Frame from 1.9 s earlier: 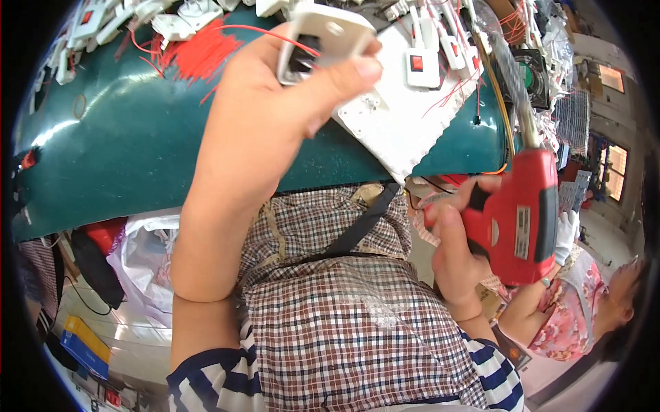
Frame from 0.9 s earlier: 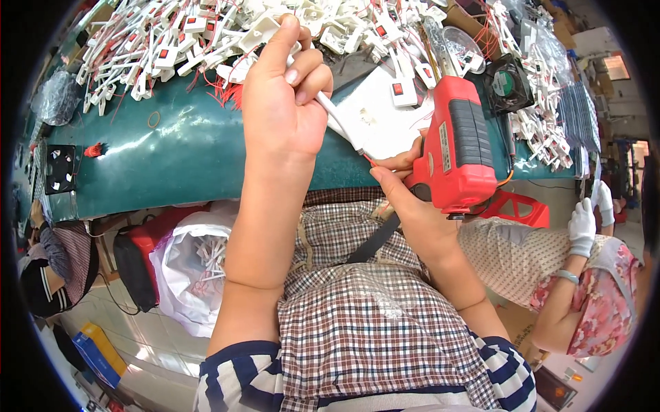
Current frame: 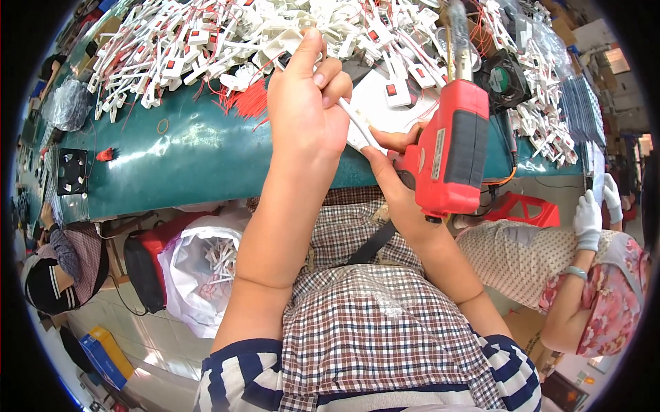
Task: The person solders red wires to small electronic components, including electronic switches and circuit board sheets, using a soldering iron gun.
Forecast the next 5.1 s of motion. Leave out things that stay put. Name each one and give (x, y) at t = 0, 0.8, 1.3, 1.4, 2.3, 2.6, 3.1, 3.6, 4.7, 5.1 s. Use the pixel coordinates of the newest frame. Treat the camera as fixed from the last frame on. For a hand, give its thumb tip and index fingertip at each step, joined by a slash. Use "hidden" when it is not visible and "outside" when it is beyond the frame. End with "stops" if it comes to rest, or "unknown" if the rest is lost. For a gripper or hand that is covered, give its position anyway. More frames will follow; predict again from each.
red soldering iron gun: (451, 146) (495, 90) (485, 99) (485, 102) (459, 79) (460, 69) (448, 69) (446, 62) (432, 81) (487, 175)
white switch housing with stem and red wires: (280, 49) (362, 83) (381, 94) (381, 96) (379, 109) (378, 108) (368, 103) (368, 89) (335, 106) (342, 125)
left hand: (306, 33)/(313, 42) (390, 90)/(392, 88) (393, 93)/(411, 102) (396, 94)/(416, 102) (389, 89)/(397, 102) (382, 79)/(395, 93) (373, 72)/(381, 87) (374, 75)/(391, 92) (356, 117)/(346, 101) (351, 132)/(337, 114)
right hand: (363, 159)/(376, 136) (408, 104)/(442, 84) (399, 106)/(416, 89) (398, 107)/(413, 90) (416, 103)/(437, 78) (393, 87)/(413, 69) (385, 85)/(402, 72) (384, 84)/(403, 72) (377, 117)/(398, 97) (436, 194)/(457, 162)

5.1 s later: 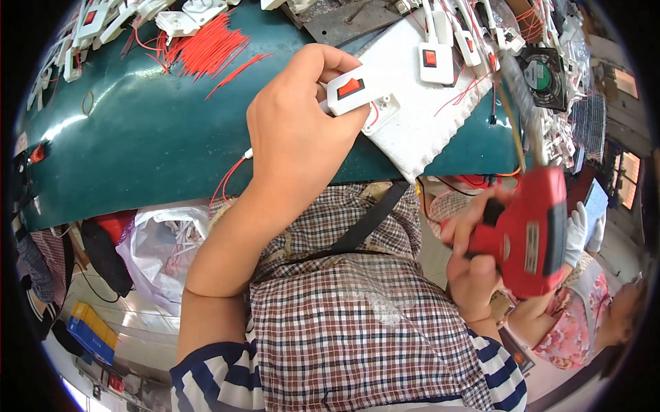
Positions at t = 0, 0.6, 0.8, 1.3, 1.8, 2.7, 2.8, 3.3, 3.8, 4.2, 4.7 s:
red soldering iron gun: (531, 229) (512, 240) (539, 208) (527, 114) (518, 117) (524, 229) (508, 243) (489, 242) (483, 239) stops
white switch housing with stem and red wires: (353, 90) (340, 64) (328, 38) (352, 67) (352, 81) (346, 83) (355, 85) (367, 90) (368, 93) (371, 91) (374, 92)
left hand: (363, 102)/(347, 72) (371, 78)/(349, 52) (382, 63)/(368, 45) (406, 96)/(395, 71) (409, 104)/(392, 75) (361, 89)/(349, 65) (364, 94)/(355, 69) (369, 99)/(359, 72) (377, 85)/(364, 61) (367, 96)/(352, 70) (366, 97)/(352, 70)
right hand: (474, 236)/(495, 182) (448, 235)/(465, 213) (457, 201)/(485, 168) (418, 111)/(471, 80) (411, 115)/(470, 78) (462, 240)/(481, 188) (446, 251)/(465, 209) (432, 248)/(439, 232) (427, 241)/(434, 234) (423, 240)/(432, 231) (426, 240)/(433, 238)

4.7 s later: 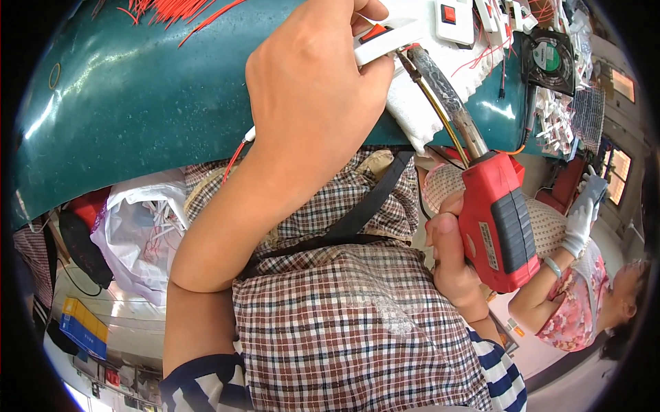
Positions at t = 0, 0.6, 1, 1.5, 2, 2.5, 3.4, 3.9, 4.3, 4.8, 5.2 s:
red soldering iron gun: (496, 218) (493, 219) (500, 224) (493, 219) (512, 232) (527, 220) outside (508, 48) (508, 63) (491, 63) (537, 104)
white switch housing with stem and red wires: (385, 41) (378, 42) (376, 41) (372, 40) (372, 43) (361, 38) (367, 22) (370, 13) (329, 28) stops
small white circuit board piece: (398, 56) (398, 56) (398, 56) (398, 56) (398, 56) (398, 56) (398, 56) (398, 56) (398, 56) (389, 50) (384, 46)
left hand: (375, 48)/(360, 13) (369, 51)/(358, 14) (371, 51)/(359, 14) (371, 52)/(357, 16) (370, 48)/(356, 15) (373, 47)/(360, 18) (380, 53)/(367, 16) (357, 33)/outside (347, 45)/(378, 19) (383, 74)/(374, 66) (369, 68)/(361, 66)
right hand: (435, 218)/(441, 216) (433, 217)/(439, 220) (438, 222)/(444, 219) (432, 220)/(438, 218) (449, 224)/(463, 215) (465, 207)/(473, 194) (366, 31)/outside (429, 55)/(474, 36) (425, 67)/(460, 41) (411, 68)/(459, 44) (454, 92)/(474, 73)

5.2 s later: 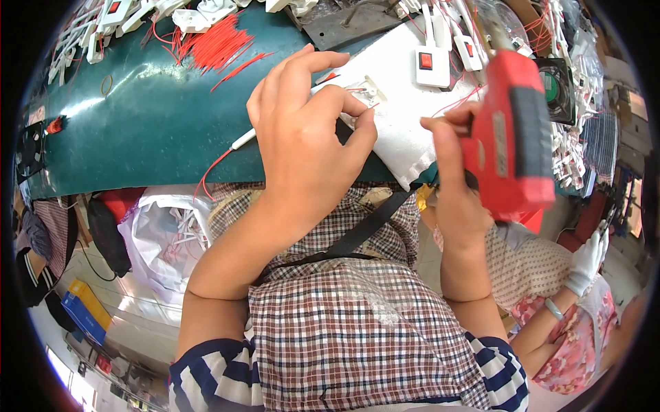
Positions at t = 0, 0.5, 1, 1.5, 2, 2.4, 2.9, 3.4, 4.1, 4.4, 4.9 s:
red soldering iron gun: (511, 134) (535, 241) (507, 230) (503, 228) (526, 251) (555, 239) (556, 230) (552, 224) (560, 228) (562, 234) (557, 208)
white switch housing with stem and red wires: (330, 80) (341, 84) (348, 85) (353, 86) (359, 87) (351, 86) (337, 76) (150, 119) hidden hidden hidden
small white circuit board piece: (367, 95) (367, 95) (367, 95) (367, 95) (367, 95) (367, 95) (367, 99) (188, 108) hidden hidden hidden
left hand: (359, 114)/(351, 113) (356, 113)/(348, 120) (359, 116)/(354, 122) (361, 116)/(357, 121) (363, 119)/(358, 122) (363, 117)/(356, 122) (369, 115)/(373, 57) (187, 124)/(196, 81) (338, 108)/(326, 86) (417, 7)/outside outside
right hand: (430, 131)/(451, 112) (480, 235)/(497, 211) (470, 228)/(479, 216) (468, 229)/(481, 208) (485, 240)/(501, 220) (510, 229)/(517, 225) (510, 217)/(519, 217) (511, 208)/(510, 206) (529, 206)/(523, 205) (532, 215)/(529, 209) (524, 193)/(528, 189)

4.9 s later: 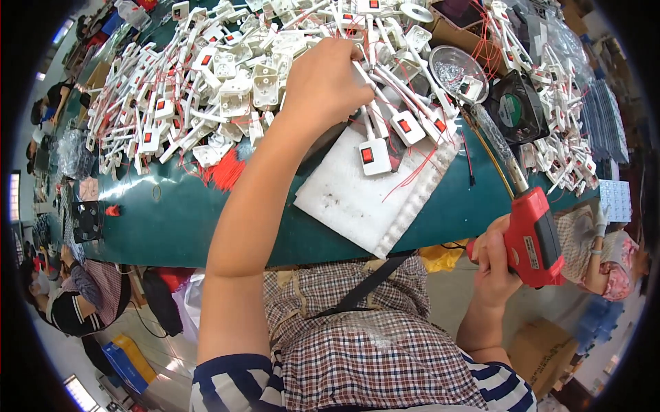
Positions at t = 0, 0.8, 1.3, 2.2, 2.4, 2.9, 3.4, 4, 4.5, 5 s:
red soldering iron gun: (531, 237) (530, 217) (557, 192) (589, 252) (574, 228) (565, 233) (565, 232) (564, 232) (567, 232) (561, 229)
white switch housing with stem and red wires: (354, 60) (350, 96) (364, 101) hidden hidden hidden hidden hidden hidden hidden
left hand: (361, 88)/(351, 60) (345, 121)/(340, 86) (363, 127)/(350, 81) (499, 31)/(497, 14) (368, 15)/(345, 4) (342, 38)/(333, 42) (355, 48)/(343, 52) (328, 119)/(327, 119) (317, 88)/(316, 84) (245, 17)/(248, 23)
right hand: (490, 235)/(495, 229) (485, 214)/(489, 205) (511, 183)/(519, 167) (558, 230)/(569, 219) (546, 217)/(555, 203) (528, 219)/(539, 203) (527, 220)/(537, 200) (527, 222)/(537, 204) (529, 221)/(540, 206) (521, 217)/(532, 198)

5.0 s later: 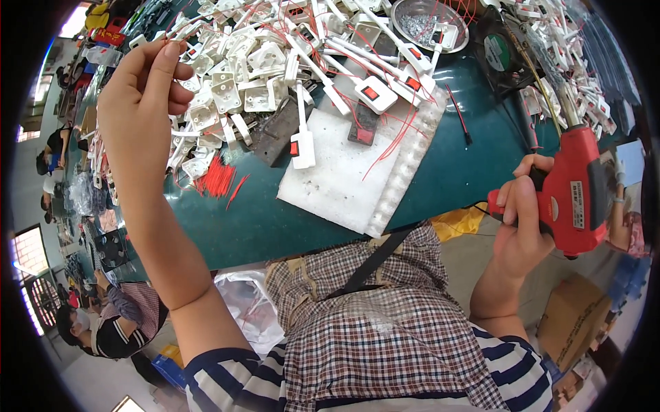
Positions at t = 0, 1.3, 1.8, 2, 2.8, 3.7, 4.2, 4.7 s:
red soldering iron gun: (572, 191) (581, 207) (575, 195) (571, 200) (522, 143) (347, 148) (419, 141) (432, 135)
white switch housing with stem and red wires: (302, 149) (302, 149) (302, 149) (310, 149) (332, 141) (308, 142) (325, 169) (327, 158)
left hand: (173, 46)/(183, 46) outside (299, 96)/(275, 108) (317, 126)/(290, 139) (307, 105)/(323, 103) (323, 146)/(314, 145) (322, 151)/(315, 142) (340, 169)/(335, 163)
right hand: (522, 178)/(533, 154) (543, 189)/(554, 168) (534, 183)/(543, 160) (523, 188)/(534, 161) (444, 160)/(463, 130) (330, 168)/(345, 133) (362, 168)/(383, 117) (377, 163)/(384, 123)

